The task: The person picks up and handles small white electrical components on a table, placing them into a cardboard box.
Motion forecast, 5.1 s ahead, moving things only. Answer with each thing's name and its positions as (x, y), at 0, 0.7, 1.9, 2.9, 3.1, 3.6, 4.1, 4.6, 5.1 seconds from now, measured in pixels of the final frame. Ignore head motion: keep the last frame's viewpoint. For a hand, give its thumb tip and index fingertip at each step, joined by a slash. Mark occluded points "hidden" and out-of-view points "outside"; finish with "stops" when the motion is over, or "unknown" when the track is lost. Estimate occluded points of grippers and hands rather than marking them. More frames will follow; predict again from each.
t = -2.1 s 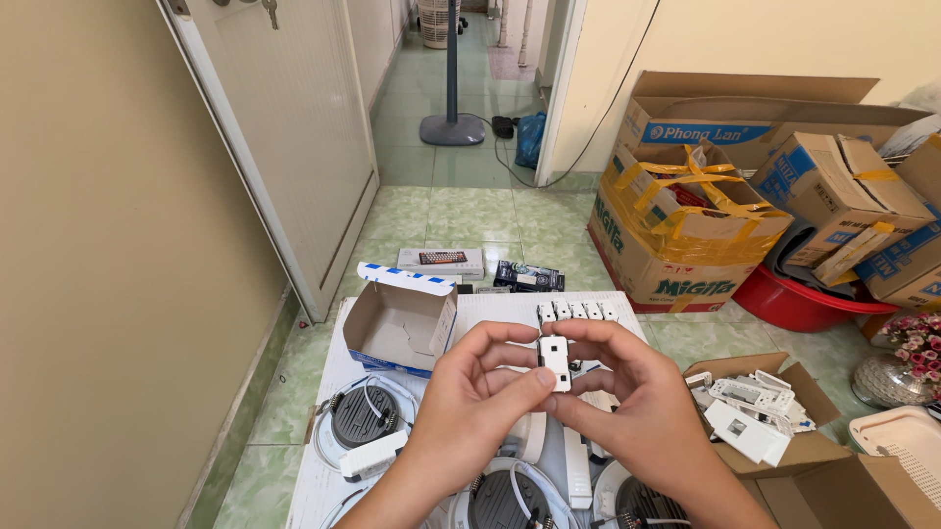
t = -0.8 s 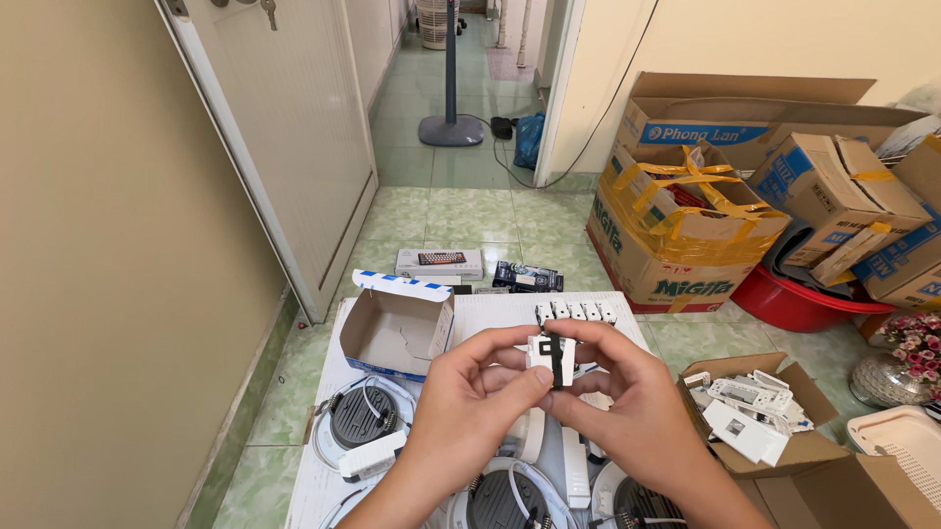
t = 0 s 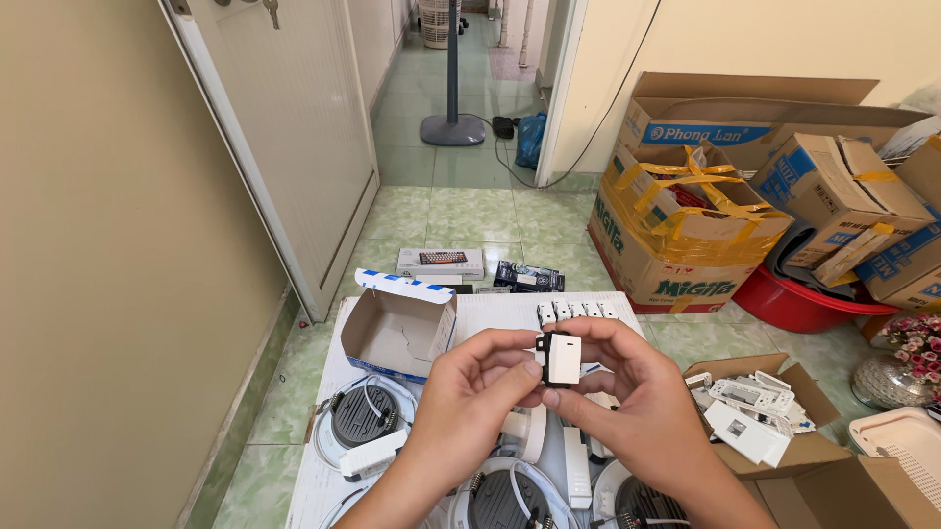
white and black switch module: (560, 360) (543, 380) (547, 369) (497, 395) (470, 365) (382, 332) (374, 315) (370, 312) (365, 309)
small blue and white cardboard box: (398, 326) (398, 326) (398, 326) (397, 341) (402, 336) (394, 302) (398, 292) (387, 294) (395, 299)
left hand: (537, 364)/(543, 340) (526, 354)/(532, 364) (536, 373)/(536, 355) (360, 339)/(349, 322) (355, 339)/(356, 337) (362, 332)/(357, 320) (361, 346)/(352, 321) (367, 360)/(351, 316) (372, 367)/(354, 318)
right hand: (545, 395)/(554, 331) (533, 409)/(536, 344) (533, 401)/(542, 340) (499, 418)/(496, 365) (471, 392)/(467, 347) (385, 358)/(381, 314) (382, 330)/(382, 298) (377, 332)/(375, 296) (406, 343)/(403, 336)

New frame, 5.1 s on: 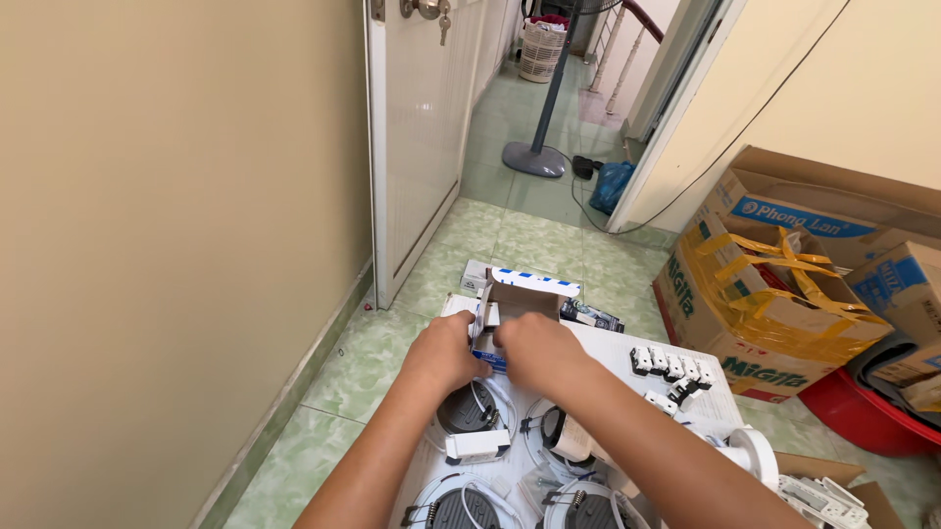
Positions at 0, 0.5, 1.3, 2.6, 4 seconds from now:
left hand: (484, 368)/(469, 319) (477, 362)/(469, 327) (520, 365)/(493, 365) (665, 407)/(672, 369) (685, 430)/(670, 365)
right hand: (517, 355)/(512, 347) (488, 365)/(487, 352) (665, 352)/(656, 344) (658, 431)/(669, 394) (660, 441)/(666, 392)

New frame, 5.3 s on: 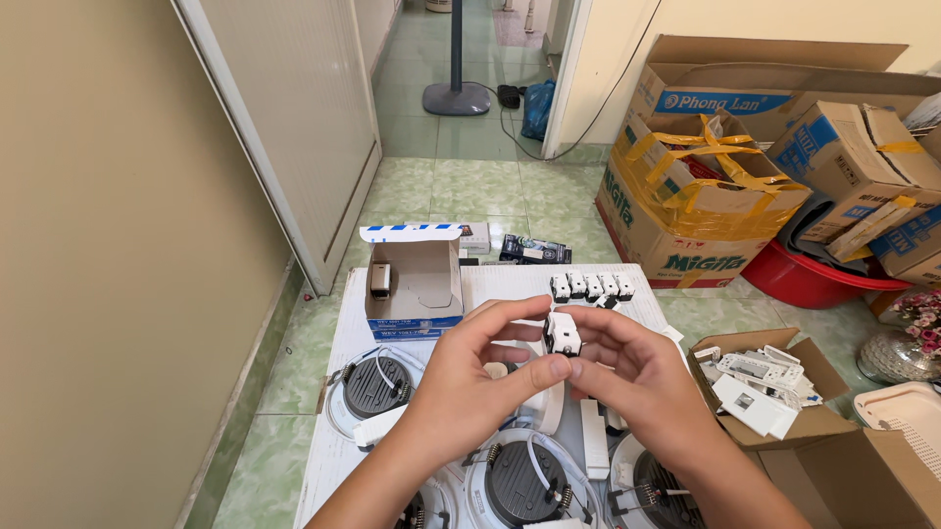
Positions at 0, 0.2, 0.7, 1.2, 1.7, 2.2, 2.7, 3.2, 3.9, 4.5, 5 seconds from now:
left hand: (563, 362)/(554, 306) (566, 371)/(556, 309) (563, 369)/(557, 307) (562, 361)/(555, 303) (563, 357)/(557, 310) (569, 365)/(565, 313) (570, 361)/(558, 302) (563, 365)/(561, 307) (567, 366)/(549, 316) (555, 358)/(549, 317) (550, 352)/(540, 326)
right hand: (565, 364)/(561, 315) (561, 372)/(560, 310) (578, 353)/(561, 314) (569, 362)/(566, 323) (573, 364)/(561, 316) (571, 352)/(551, 322) (567, 366)/(568, 309) (561, 374)/(565, 306) (555, 372)/(558, 311) (553, 380)/(566, 313) (555, 382)/(567, 314)

